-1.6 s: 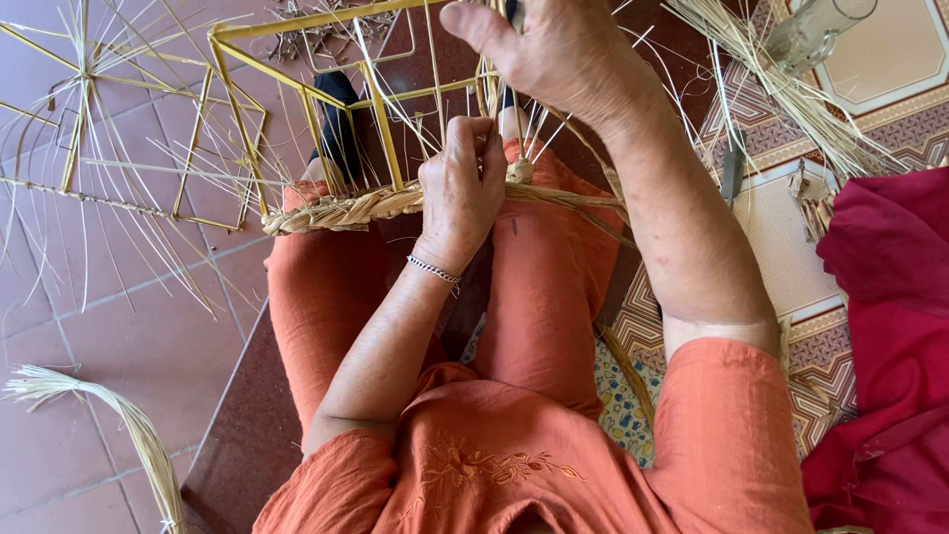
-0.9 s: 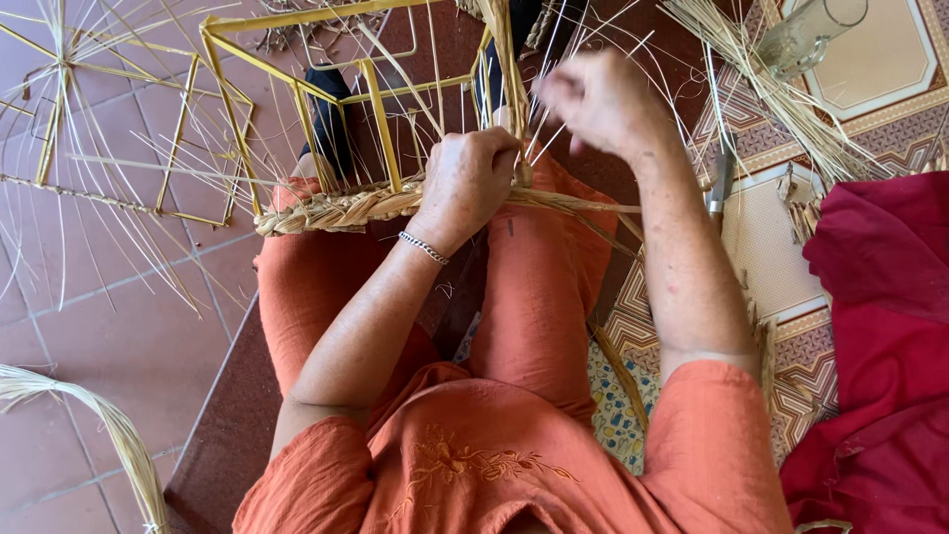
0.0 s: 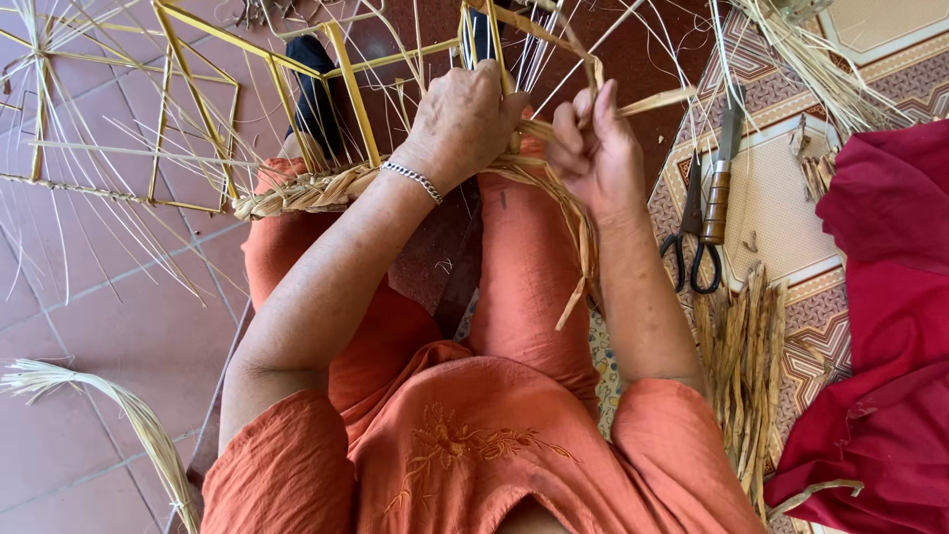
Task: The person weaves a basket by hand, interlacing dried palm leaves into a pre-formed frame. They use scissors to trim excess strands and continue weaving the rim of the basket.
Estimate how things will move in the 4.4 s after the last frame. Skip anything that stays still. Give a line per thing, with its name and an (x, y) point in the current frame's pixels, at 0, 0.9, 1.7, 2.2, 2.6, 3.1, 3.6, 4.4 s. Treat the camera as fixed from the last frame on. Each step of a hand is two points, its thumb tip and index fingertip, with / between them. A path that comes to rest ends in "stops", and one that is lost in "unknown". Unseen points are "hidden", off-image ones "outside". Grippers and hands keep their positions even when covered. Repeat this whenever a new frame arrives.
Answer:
woven basket with yellow wire frame: (368, 126) (392, 122) (379, 124) (386, 125) (389, 130) (380, 124) (377, 128) (374, 156)
left hand: (521, 91)/(492, 94) (433, 111)/(428, 113) (510, 179)/(517, 165) (482, 214)/(467, 223) (516, 268)/(508, 269) (533, 369)/(608, 380) (516, 127)/(441, 37) (446, 242)/(446, 238)
right hand: (615, 88)/(581, 122) (665, 117)/(638, 134) (470, 258)/(472, 230) (554, 123)/(539, 135) (533, 103)/(532, 113) (516, 106)/(507, 109) (508, 119)/(506, 104) (517, 177)/(497, 164)

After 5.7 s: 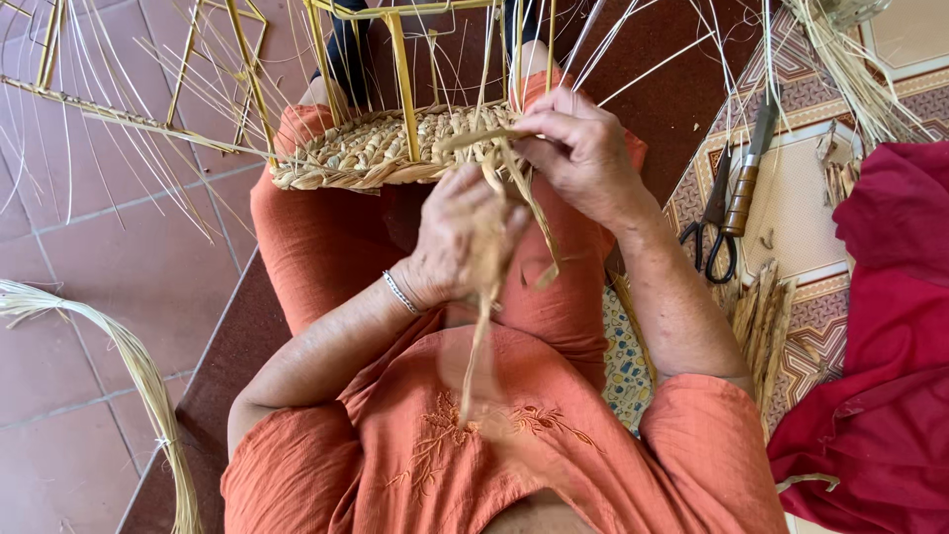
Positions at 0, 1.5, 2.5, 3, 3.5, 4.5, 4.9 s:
woven basket with yellow wire frame: (403, 126) (439, 146) (457, 148) (457, 148) (421, 137) (424, 137) (431, 134)
dried palm leaf strand: hidden hidden (732, 368) (507, 283) (416, 287) (243, 296) (253, 288)
left hand: (524, 210)/(519, 209) (371, 212)/(359, 209) (367, 228)/(349, 218) (475, 278)/(490, 255) unknown
right hand: (516, 143)/(514, 128) (699, 170)/(700, 163) (752, 304)/(752, 304) (554, 293)/(561, 290) (534, 149)/(543, 150) (517, 140)/(505, 126) (510, 167)/(509, 154)

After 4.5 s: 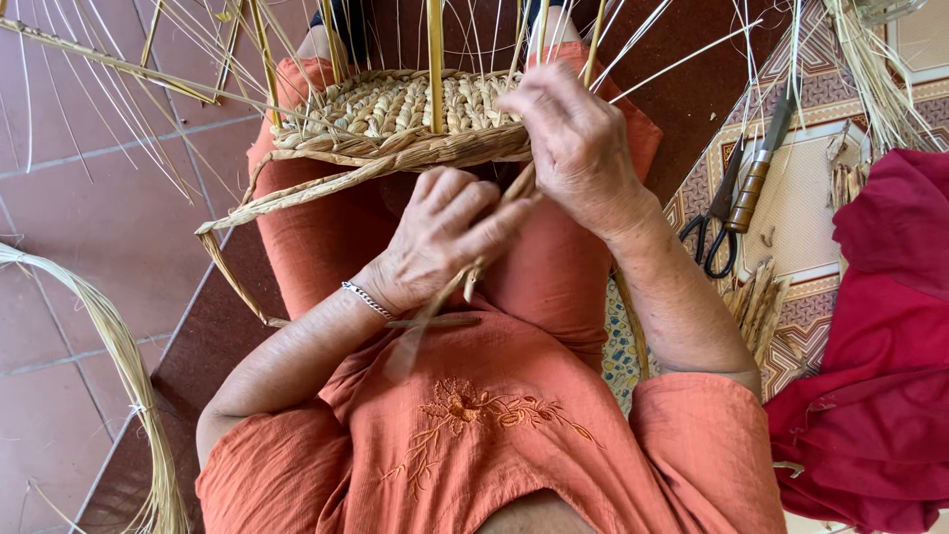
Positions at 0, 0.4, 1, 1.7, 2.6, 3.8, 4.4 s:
dried palm leaf strand: (222, 264) (232, 255) (238, 278) (241, 270) (83, 179) (171, 224) (169, 226)
left hand: (504, 225)/(526, 187) (481, 139)/(469, 93) (500, 194)/(500, 180) (441, 210)/(435, 201) (385, 161)/(395, 134) (422, 191)/(408, 149) (391, 168)/(393, 152)
right hand: (525, 111)/(514, 94) (516, 140)/(516, 126) (504, 137)/(501, 125) (494, 124)/(516, 141) (488, 163)/(483, 139) (474, 116)/(484, 105) (459, 177)/(448, 141)

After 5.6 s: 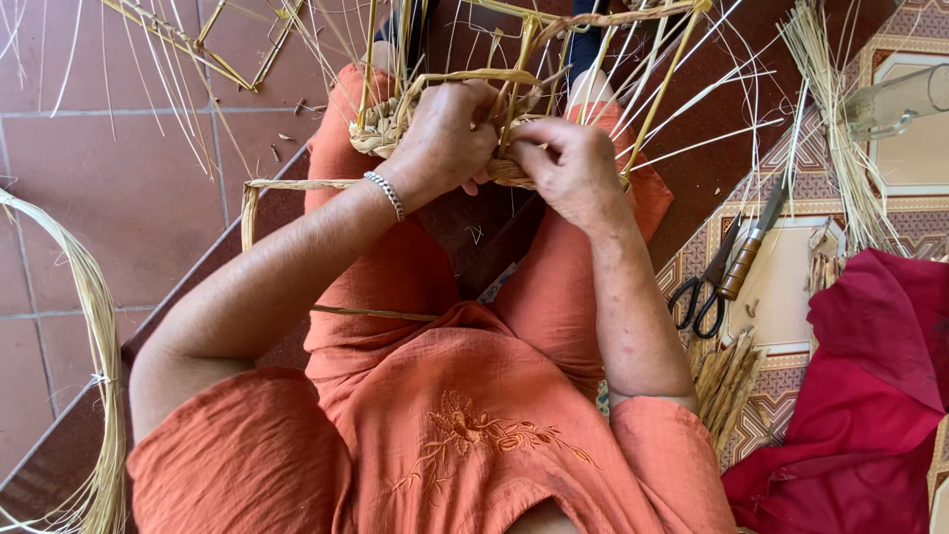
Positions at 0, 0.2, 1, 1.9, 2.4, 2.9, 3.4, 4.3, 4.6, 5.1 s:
woven basket with yellow wire frame: (497, 111) (489, 114) (491, 116) (518, 104) (517, 104) (553, 110) (552, 125) (607, 130) (568, 114) (574, 112)
dried palm leaf strand: hidden hidden hidden hidden hidden hidden (705, 393) (586, 328) (483, 302) (364, 235)
left hand: (485, 124)/(499, 113) (477, 126)/(480, 79) (494, 140)/(488, 120) (528, 136)/(533, 140) (499, 165)/(516, 159) (485, 215)/(472, 173) (330, 200)/(352, 191) (548, 250)/(564, 233) (375, 268)/(379, 227) (550, 177)/(560, 136)
right hand: (527, 138)/(517, 126) (543, 116)/(538, 89) (630, 167)/(655, 156) (592, 143)/(644, 86) (585, 146)/(649, 89) (717, 210)/(725, 195) (728, 366)/(731, 367) (570, 261)/(581, 246) (550, 153)/(552, 142) (567, 181)/(566, 177)

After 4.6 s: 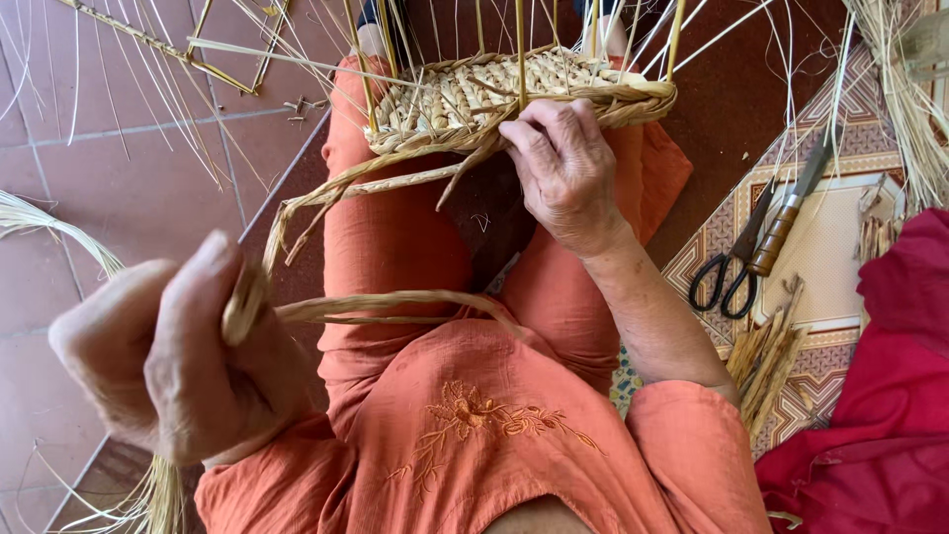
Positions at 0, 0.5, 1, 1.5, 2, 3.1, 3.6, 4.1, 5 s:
woven basket with yellow wire frame: (512, 92) (512, 89) (508, 99) (516, 105) (506, 107) (501, 97) (500, 104) (494, 104) (485, 107)
dried palm leaf strand: (408, 300) (318, 237) (324, 255) (391, 178) (262, 234) hidden hidden hidden hidden
left hand: (283, 273)/(281, 230) (508, 161)/(510, 116) (497, 164)/(503, 130) (366, 171)/(354, 174) (400, 243)/(399, 185) (416, 166)/(453, 174) (430, 191)/(402, 127) (419, 196)/(401, 187) (454, 219)/(442, 210)
right hand: (510, 136)/(506, 124) (529, 164)/(524, 160) (521, 139)/(517, 122) (524, 127)/(528, 115) (518, 121)/(520, 114) (502, 121)/(502, 118) (487, 137)/(480, 135) (502, 118)/(514, 134) (489, 147)/(467, 134)

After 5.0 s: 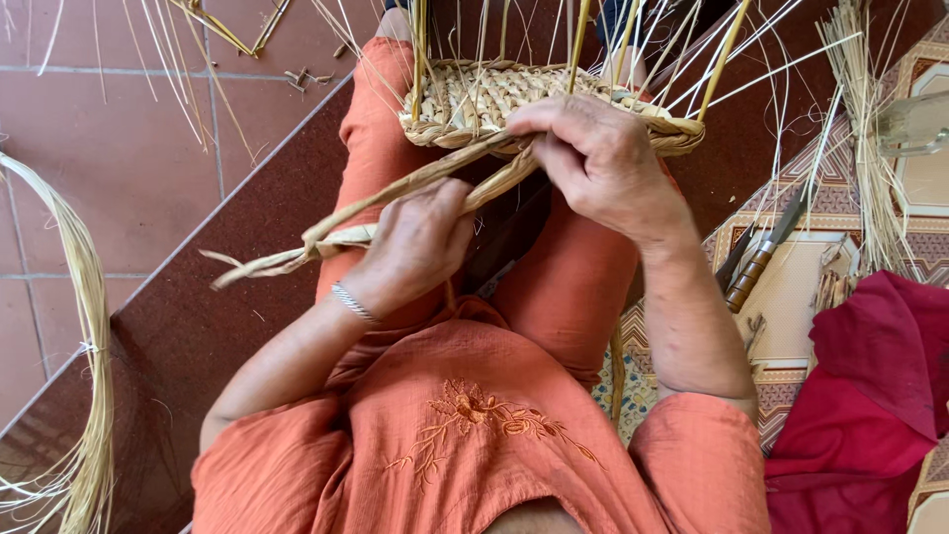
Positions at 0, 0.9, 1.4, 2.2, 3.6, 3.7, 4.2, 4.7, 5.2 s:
left hand: (477, 207)/(467, 196) (291, 278)/(316, 236) (451, 156)/(449, 96) (477, 188)/(487, 184) (418, 145)/(402, 123) (420, 159)/(407, 128) (381, 150)/(377, 138) (429, 149)/(430, 118) (382, 137)/(364, 115)
right hand: (531, 143)/(515, 124) (525, 127)/(525, 123) (520, 133)/(522, 123) (511, 129)/(519, 104) (502, 82)/(529, 89) (498, 85)/(530, 62) (483, 160)/(476, 123) (479, 151)/(474, 112) (480, 124)/(489, 117)

